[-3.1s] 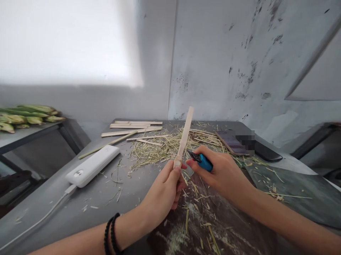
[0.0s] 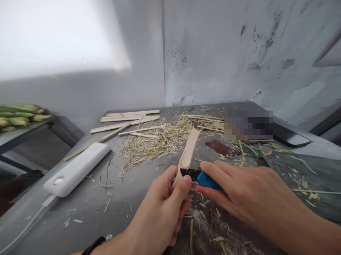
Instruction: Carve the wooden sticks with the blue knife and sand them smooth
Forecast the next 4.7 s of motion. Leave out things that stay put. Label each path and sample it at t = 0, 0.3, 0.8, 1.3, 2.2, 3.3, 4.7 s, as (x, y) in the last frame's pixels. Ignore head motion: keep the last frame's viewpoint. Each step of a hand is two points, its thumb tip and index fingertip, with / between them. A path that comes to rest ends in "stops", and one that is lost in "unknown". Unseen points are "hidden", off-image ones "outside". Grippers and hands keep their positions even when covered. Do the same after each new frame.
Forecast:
flat pale bamboo stick: (184, 163) (188, 165) (186, 172) (187, 168) (181, 161) (187, 175) (185, 173)
blue utility knife: (208, 181) (211, 182) (212, 184) (209, 182) (200, 176) (258, 130) (226, 149)
left hand: (197, 172)/(188, 191) (197, 179)/(195, 187) (200, 184)/(192, 186) (198, 183)/(191, 191) (194, 177)/(187, 184) (189, 188)/(196, 199) (188, 184)/(196, 196)
right hand: (199, 189)/(204, 173) (202, 190)/(208, 180) (203, 189)/(210, 185) (204, 185)/(212, 182) (194, 178)/(199, 173) (224, 143)/(239, 141) (215, 151)/(227, 147)

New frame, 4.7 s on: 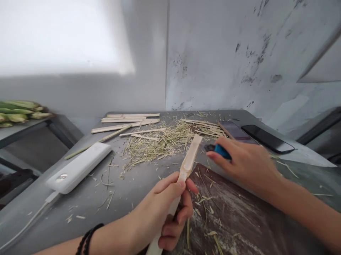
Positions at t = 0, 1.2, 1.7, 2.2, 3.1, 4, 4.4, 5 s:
flat pale bamboo stick: (184, 172) (182, 162) (183, 162) (188, 161) (186, 164) (182, 163) (184, 162) (188, 170)
blue utility knife: (221, 152) (202, 182) (198, 182) (209, 174) (206, 184) (199, 183) (201, 181) (215, 162)
left hand: (186, 182)/(194, 193) (193, 180)/(190, 198) (193, 174)/(189, 194) (195, 176)/(190, 198) (199, 181)/(191, 198) (194, 177)/(188, 199) (196, 180)/(190, 201) (196, 186)/(192, 210)
right hand: (211, 153)/(222, 151) (190, 189)/(202, 183) (190, 189)/(205, 186) (197, 183)/(210, 174) (195, 196)/(210, 187) (190, 190)/(205, 184) (192, 193)/(206, 180) (206, 171)/(215, 159)

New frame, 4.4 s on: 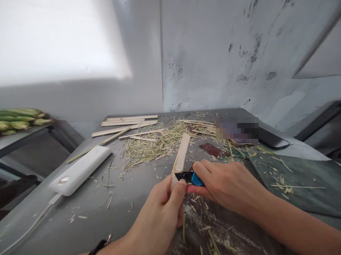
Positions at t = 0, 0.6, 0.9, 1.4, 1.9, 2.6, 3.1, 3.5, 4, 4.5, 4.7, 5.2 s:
flat pale bamboo stick: (180, 161) (183, 169) (179, 170) (179, 168) (179, 165) (180, 165) (179, 163) (179, 164) (178, 162) (179, 163) (179, 163) (181, 166)
blue utility knife: (197, 179) (210, 160) (208, 171) (199, 190) (196, 190) (195, 190) (193, 187) (196, 186) (193, 186) (197, 186) (195, 184) (202, 182)
left hand: (190, 178)/(185, 198) (191, 184)/(188, 206) (183, 175)/(184, 188) (186, 183)/(186, 187) (185, 179)/(180, 190) (186, 178)/(181, 191) (185, 174)/(178, 193) (187, 178)/(178, 194) (184, 174)/(177, 193) (187, 176)/(180, 192) (188, 176)/(180, 195) (195, 187)/(185, 194)
right hand: (187, 191)/(202, 178) (200, 169)/(210, 158) (198, 179)/(202, 165) (187, 193)/(190, 189) (185, 196)/(187, 194) (184, 193)/(188, 193) (186, 190)/(191, 189) (188, 193)/(192, 186) (187, 191)/(192, 183) (188, 193)/(193, 186) (188, 190)/(195, 181) (192, 190)/(196, 179)

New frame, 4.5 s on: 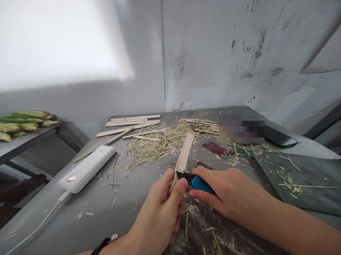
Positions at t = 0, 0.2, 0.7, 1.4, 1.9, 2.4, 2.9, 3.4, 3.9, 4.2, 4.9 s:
flat pale bamboo stick: (183, 161) (182, 161) (184, 165) (186, 163) (186, 161) (180, 170) (177, 164) (177, 165) (183, 178) (181, 168) (187, 177)
blue utility knife: (200, 184) (199, 183) (206, 180) (203, 185) (199, 184) (212, 157) (202, 184) (197, 184) (224, 144) (203, 184) (271, 121)
left hand: (191, 174)/(183, 190) (191, 175)/(183, 193) (199, 185)/(189, 192) (196, 180)/(193, 195) (196, 174)/(191, 190) (192, 182)/(186, 202) (183, 184)/(185, 203) (183, 184)/(183, 200) (186, 188)/(184, 206) (183, 187)/(186, 200) (190, 194)/(189, 206)
right hand: (191, 192)/(197, 184) (192, 188)/(198, 180) (196, 189)/(200, 178) (197, 186)/(207, 186) (196, 184)/(205, 183) (210, 164)/(224, 160) (191, 192)/(198, 182) (187, 194)/(202, 188) (210, 159)/(223, 156) (193, 193)/(207, 184) (237, 132)/(247, 130)

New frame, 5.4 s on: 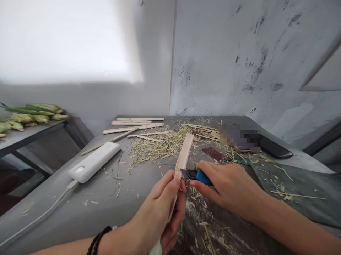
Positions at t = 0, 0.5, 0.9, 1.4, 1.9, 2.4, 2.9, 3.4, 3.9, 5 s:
flat pale bamboo stick: (180, 167) (186, 175) (180, 166) (189, 178) (182, 165) (192, 179) (185, 171) (189, 173) (184, 179) (183, 181)
blue utility knife: (203, 177) (232, 141) (201, 178) (237, 138) (201, 176) (243, 127) (210, 165) (242, 134) (222, 148) (216, 165)
left hand: (180, 177)/(185, 191) (189, 183)/(184, 201) (182, 180)/(185, 195) (190, 188)/(184, 195) (189, 180)/(186, 192) (197, 193)/(188, 207) (185, 186)/(186, 200) (189, 195)/(186, 205) (186, 179)/(187, 198) (182, 180)/(183, 198)
right hand: (193, 183)/(201, 177) (215, 147)/(225, 147) (191, 186)/(199, 177) (219, 144)/(228, 142) (193, 183)/(202, 174) (227, 136)/(235, 137) (200, 170)/(208, 164) (229, 134)/(236, 138) (211, 148)/(208, 146) (202, 173)/(206, 165)

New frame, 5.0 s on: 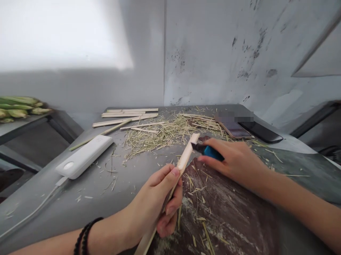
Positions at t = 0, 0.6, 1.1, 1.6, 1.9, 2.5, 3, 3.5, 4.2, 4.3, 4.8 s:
flat pale bamboo stick: (180, 170) (180, 170) (183, 172) (167, 184) (170, 191) (161, 147) (187, 140) (167, 158) (174, 154) (174, 153) (186, 149)
blue utility knife: (212, 152) (206, 166) (234, 126) (208, 135) (208, 132) (206, 150) (210, 146) (201, 149) (200, 169) (200, 170) (201, 176)
left hand: (178, 169)/(180, 187) (178, 170)/(181, 187) (183, 171)/(181, 191) (181, 155)/(184, 154) (190, 173)/(191, 167) (153, 153)/(159, 151) (183, 146)/(187, 145) (167, 140)/(172, 146) (171, 154)/(176, 155) (170, 155)/(175, 158) (173, 162)/(178, 167)
right hand: (199, 161)/(202, 153) (198, 172)/(201, 160) (218, 128)/(224, 128) (192, 138)/(193, 126) (189, 130)/(187, 121) (201, 155)/(197, 149) (185, 153)/(192, 160) (189, 153)/(185, 148) (189, 174)/(192, 172) (189, 178)/(191, 173) (193, 189)/(198, 184)

